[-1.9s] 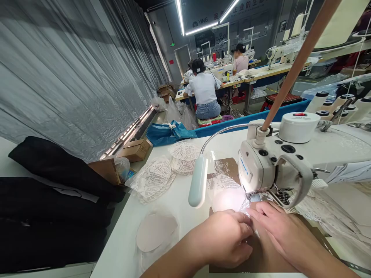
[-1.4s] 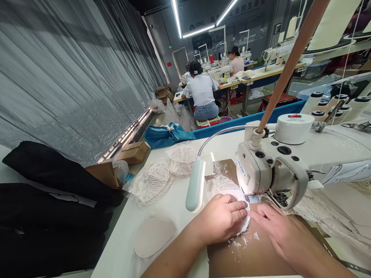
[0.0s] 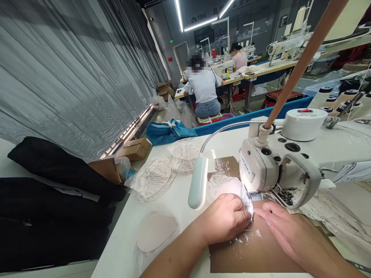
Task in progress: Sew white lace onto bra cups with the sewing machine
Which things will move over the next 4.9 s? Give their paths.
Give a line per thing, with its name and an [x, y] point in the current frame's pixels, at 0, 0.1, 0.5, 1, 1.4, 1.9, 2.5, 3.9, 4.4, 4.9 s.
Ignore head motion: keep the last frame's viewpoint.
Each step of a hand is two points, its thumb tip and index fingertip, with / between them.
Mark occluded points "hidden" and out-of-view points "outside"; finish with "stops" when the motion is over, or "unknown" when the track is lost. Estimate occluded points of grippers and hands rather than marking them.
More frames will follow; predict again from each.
pale bra cup with white lace: [233, 195] [233, 195] [234, 194] [234, 194] [232, 193] [230, 191] [229, 190] [210, 184] stops
pale bra cup with white lace: [157, 232] [157, 232] [157, 232] [157, 232] [157, 232] [157, 232] [157, 232] [154, 254] outside [257, 252]
left hand: [252, 223]/[247, 218] [252, 223]/[247, 218] [247, 222]/[248, 217] [246, 224]/[252, 217] [244, 224]/[250, 218] [249, 218]/[252, 208] [249, 219]/[252, 213] [193, 211]/[190, 202] [225, 267]/[221, 234] [246, 219]/[250, 219]
right hand: [274, 219]/[253, 209] [273, 221]/[252, 211] [279, 226]/[253, 217] [274, 220]/[253, 213] [278, 224]/[251, 211] [276, 212]/[255, 201] [273, 216]/[250, 204] unknown

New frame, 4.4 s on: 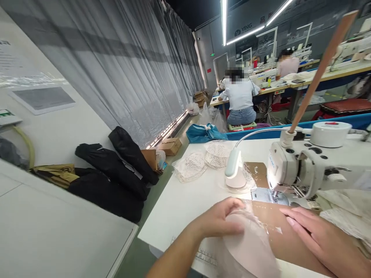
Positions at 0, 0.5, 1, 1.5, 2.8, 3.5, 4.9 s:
pale bra cup with white lace: [246, 241] [273, 235] [272, 230] [270, 223] [264, 220] [265, 217] [261, 210]
left hand: [243, 231]/[242, 212] [267, 208]/[271, 211] [274, 220]/[275, 204] [273, 213]/[274, 195] [271, 221]/[267, 214] [271, 217]/[265, 213] [270, 209]/[279, 203]
right hand: [291, 220]/[280, 213] [292, 225]/[284, 228] [290, 216]/[277, 209] [289, 212]/[277, 207] [296, 221]/[276, 213] [301, 219]/[276, 204] [296, 220]/[274, 205]

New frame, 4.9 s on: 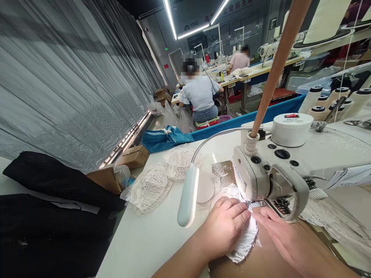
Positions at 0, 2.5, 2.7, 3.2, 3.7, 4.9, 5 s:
pale bra cup with white lace: [239, 228] [230, 208] [230, 209] [229, 211] [230, 210] [228, 214] [229, 214]
left hand: [247, 225]/[254, 212] [223, 202]/[219, 212] [230, 216]/[230, 224] [234, 254]/[246, 256] [234, 240]/[238, 231] [232, 251]/[234, 238] [231, 252]/[234, 237]
right hand: [272, 225]/[250, 212] [271, 240]/[261, 247] [272, 241]/[258, 244] [271, 242]/[253, 241] [260, 237]/[253, 239] [241, 229]/[254, 243] [241, 227]/[254, 243]

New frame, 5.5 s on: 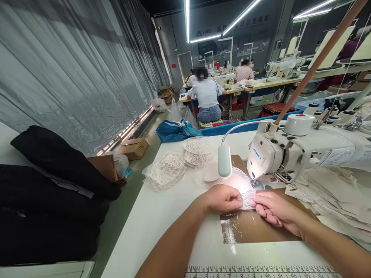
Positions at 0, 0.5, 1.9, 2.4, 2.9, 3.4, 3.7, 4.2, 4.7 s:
left hand: [240, 208]/[239, 207] [240, 218]/[241, 206] [238, 207]/[243, 207] [247, 207]/[250, 204] [255, 204]/[259, 195] [256, 202]/[258, 190] [256, 201]/[256, 190] [256, 204]/[258, 197] [254, 198]/[257, 191]
right hand: [247, 197]/[253, 208] [247, 202]/[258, 210] [250, 204]/[256, 217] [271, 205]/[255, 202] [282, 204]/[262, 198] [280, 201]/[258, 191] [279, 204]/[257, 193] [282, 216]/[261, 208] [279, 218]/[258, 210]

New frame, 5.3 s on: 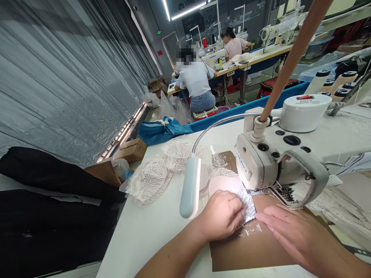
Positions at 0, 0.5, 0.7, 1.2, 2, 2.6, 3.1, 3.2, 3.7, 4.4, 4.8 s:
pale bra cup with white lace: [231, 195] [231, 194] [232, 194] [232, 195] [231, 194] [226, 187] [224, 186] [224, 185] [236, 212] [236, 208] [236, 207]
left hand: [245, 212]/[240, 215] [250, 225]/[253, 220] [251, 228]/[254, 221] [252, 229]/[253, 224] [249, 212]/[251, 199] [243, 204]/[250, 197] [242, 200]/[246, 192] [244, 203]/[243, 192] [253, 218]/[252, 205] [255, 218]/[253, 203] [254, 218]/[254, 207]
right hand: [276, 225]/[254, 217] [276, 236]/[257, 233] [276, 235]/[260, 236] [277, 229]/[256, 222] [279, 224]/[257, 220] [277, 206]/[250, 195] [277, 210]/[252, 199] [276, 211]/[252, 200] [276, 222]/[258, 218] [275, 226]/[263, 229] [276, 224]/[263, 226]

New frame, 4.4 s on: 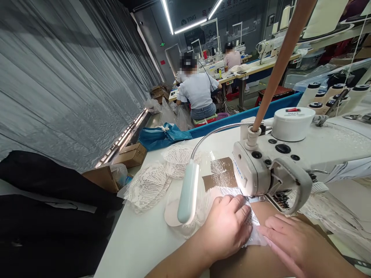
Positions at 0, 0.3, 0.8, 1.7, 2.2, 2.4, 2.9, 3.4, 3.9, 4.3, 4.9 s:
pale bra cup with white lace: [234, 216] [234, 215] [227, 200] [216, 199] [238, 246] [236, 245] outside outside outside outside outside
metal thread snips: hidden hidden hidden hidden hidden hidden [267, 238] [255, 243] [262, 241] [262, 244] [261, 245]
left hand: [253, 227]/[252, 211] [253, 226]/[252, 215] [238, 211]/[242, 200] [224, 206]/[229, 204] [239, 240]/[224, 195] [236, 233]/[229, 197] [249, 254]/[248, 240] [258, 268]/[246, 266] [248, 263]/[246, 246] [253, 259]/[251, 246] [254, 261]/[249, 253]
right hand: [273, 236]/[262, 239] [275, 234]/[262, 236] [262, 220]/[247, 210] unknown

